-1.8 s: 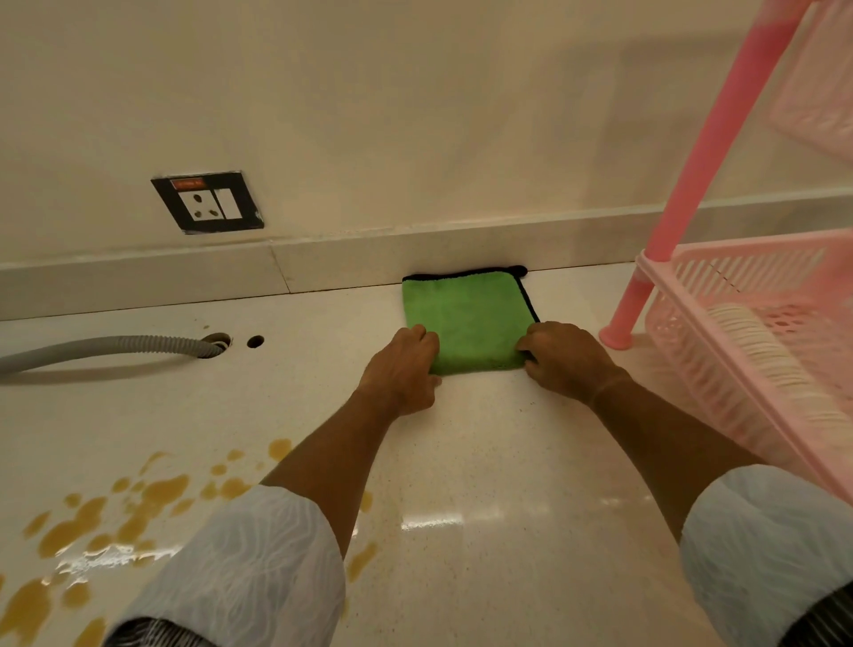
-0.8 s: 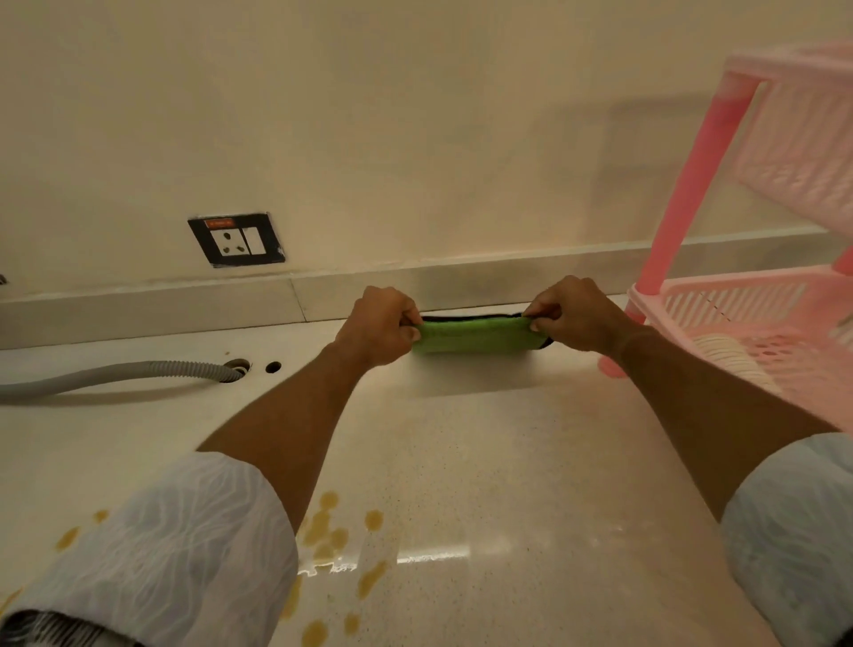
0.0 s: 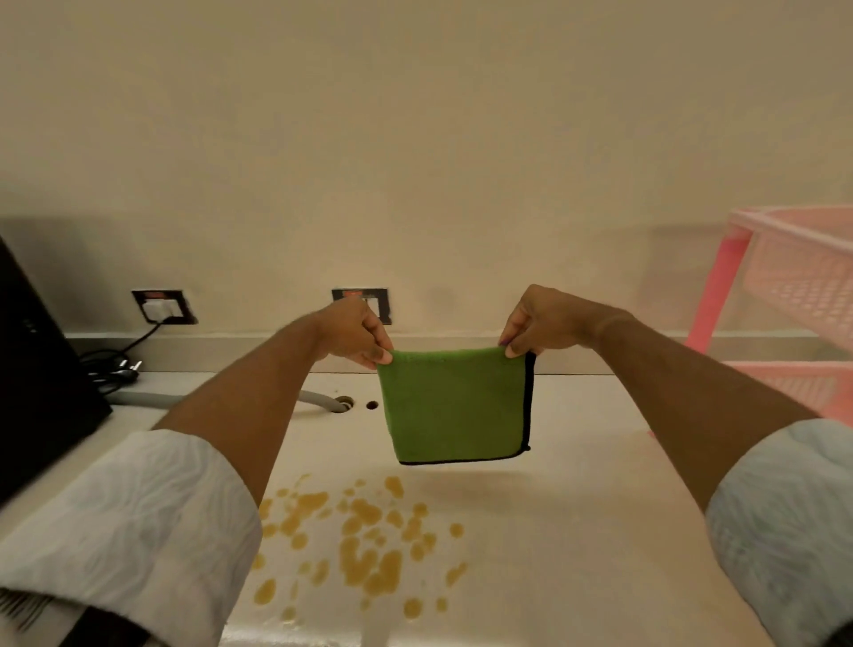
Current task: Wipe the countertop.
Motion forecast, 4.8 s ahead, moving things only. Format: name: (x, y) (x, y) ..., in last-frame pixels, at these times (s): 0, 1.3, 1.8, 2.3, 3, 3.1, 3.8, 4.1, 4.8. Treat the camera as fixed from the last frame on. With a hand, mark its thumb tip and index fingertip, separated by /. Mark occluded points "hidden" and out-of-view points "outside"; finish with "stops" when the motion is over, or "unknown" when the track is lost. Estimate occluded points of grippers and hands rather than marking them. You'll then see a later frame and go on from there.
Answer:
green rag with black trim: (457, 406) (171, 535) (181, 568) (197, 550) (242, 576) (252, 542) (284, 536) (222, 578) (242, 595)
left hand: (379, 363)/(381, 357) (79, 537)/(91, 529) (109, 537)/(127, 513) (117, 546)/(148, 496) (134, 542)/(147, 496) (134, 544)/(149, 497) (131, 544)/(147, 499) (126, 546)/(149, 499) (144, 540)/(155, 494)
right hand: (509, 353)/(501, 349) (223, 533)/(229, 527) (197, 542)/(224, 525) (140, 542)/(195, 489) (190, 556)/(246, 502) (204, 525)/(259, 482) (237, 512)/(291, 475) (165, 580)/(212, 516) (186, 598)/(234, 530)

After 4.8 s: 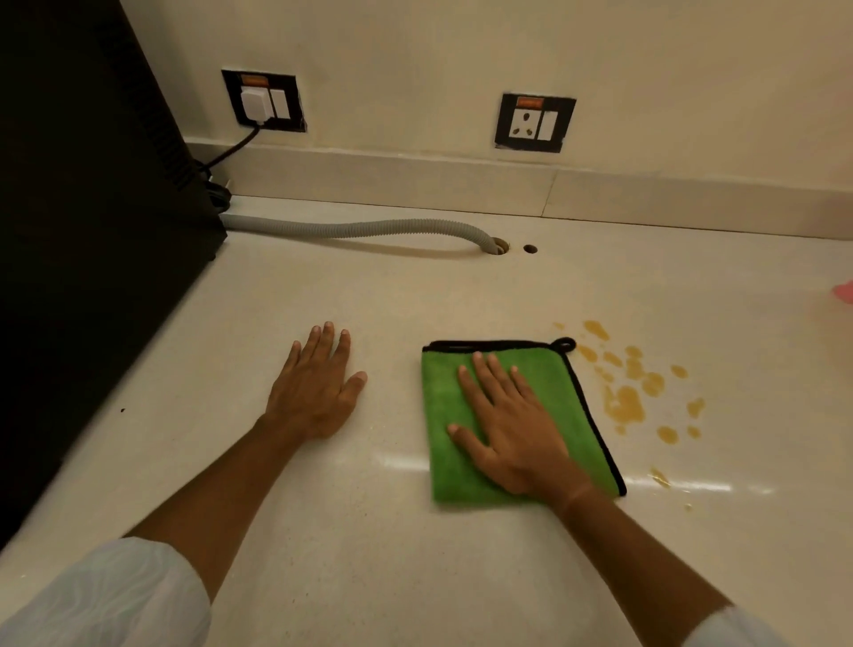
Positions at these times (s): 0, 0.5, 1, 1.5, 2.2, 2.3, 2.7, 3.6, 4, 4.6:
green rag with black trim: (513, 419) (580, 422) (592, 359) (643, 383) (663, 381) (641, 388) (703, 403) (665, 382) (627, 457) (620, 422)
left hand: (363, 368)/(347, 324) (444, 357)/(428, 311) (450, 356)/(435, 309) stops
right hand: (455, 420)/(470, 361) (558, 389)/(575, 350) (553, 338)/(583, 311) (612, 354)/(659, 336) (621, 353)/(666, 332) (604, 364)/(640, 333) (667, 370)/(714, 352) (622, 354)/(664, 335) (596, 419)/(624, 374) (613, 404)/(650, 370)

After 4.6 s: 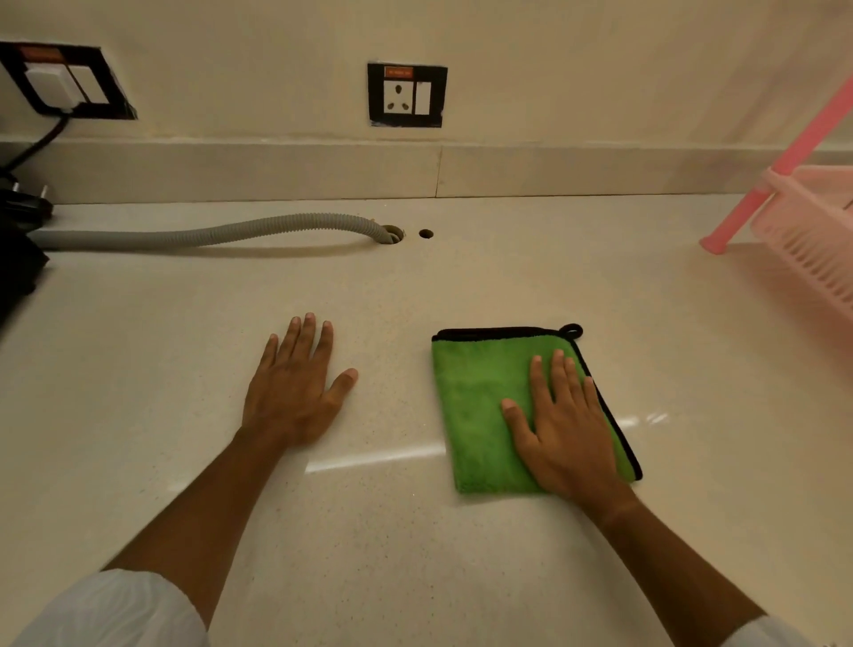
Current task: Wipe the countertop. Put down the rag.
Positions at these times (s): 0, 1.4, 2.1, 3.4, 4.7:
green rag with black trim: (524, 408) (464, 388) (395, 384) (398, 409) (392, 382)
left hand: (348, 370)/(323, 317) (283, 376)/(258, 326) (281, 381)/(254, 332) (332, 475)/(331, 449) (306, 417)/(316, 404)
right hand: (514, 393)/(547, 350) (392, 369)/(420, 322) (323, 375)/(350, 325) (457, 472)/(450, 463) (486, 396)/(467, 400)

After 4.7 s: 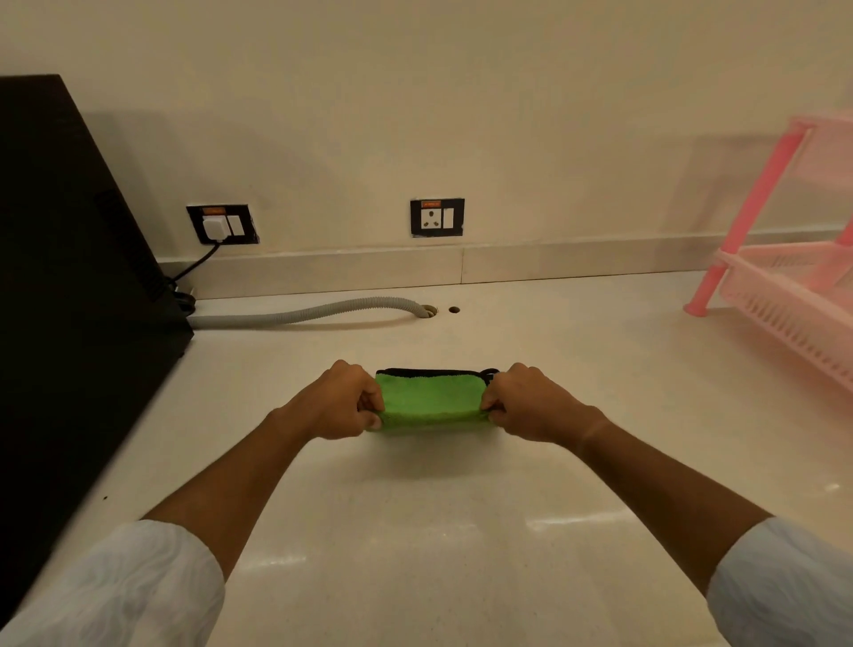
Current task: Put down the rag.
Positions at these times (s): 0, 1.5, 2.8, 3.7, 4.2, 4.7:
green rag with black trim: (432, 399) (574, 315) (622, 298) (600, 314) (589, 302) (595, 299)
left hand: (374, 424)/(380, 415) (525, 263)/(520, 257) (588, 318)/(596, 324) (599, 311)/(576, 292) (588, 299)/(567, 280) (589, 298)/(564, 278)
right hand: (497, 408)/(485, 413) (641, 263)/(633, 258) (669, 320)/(660, 319) (608, 309)/(608, 290) (596, 297)/(597, 279) (604, 293)/(606, 273)

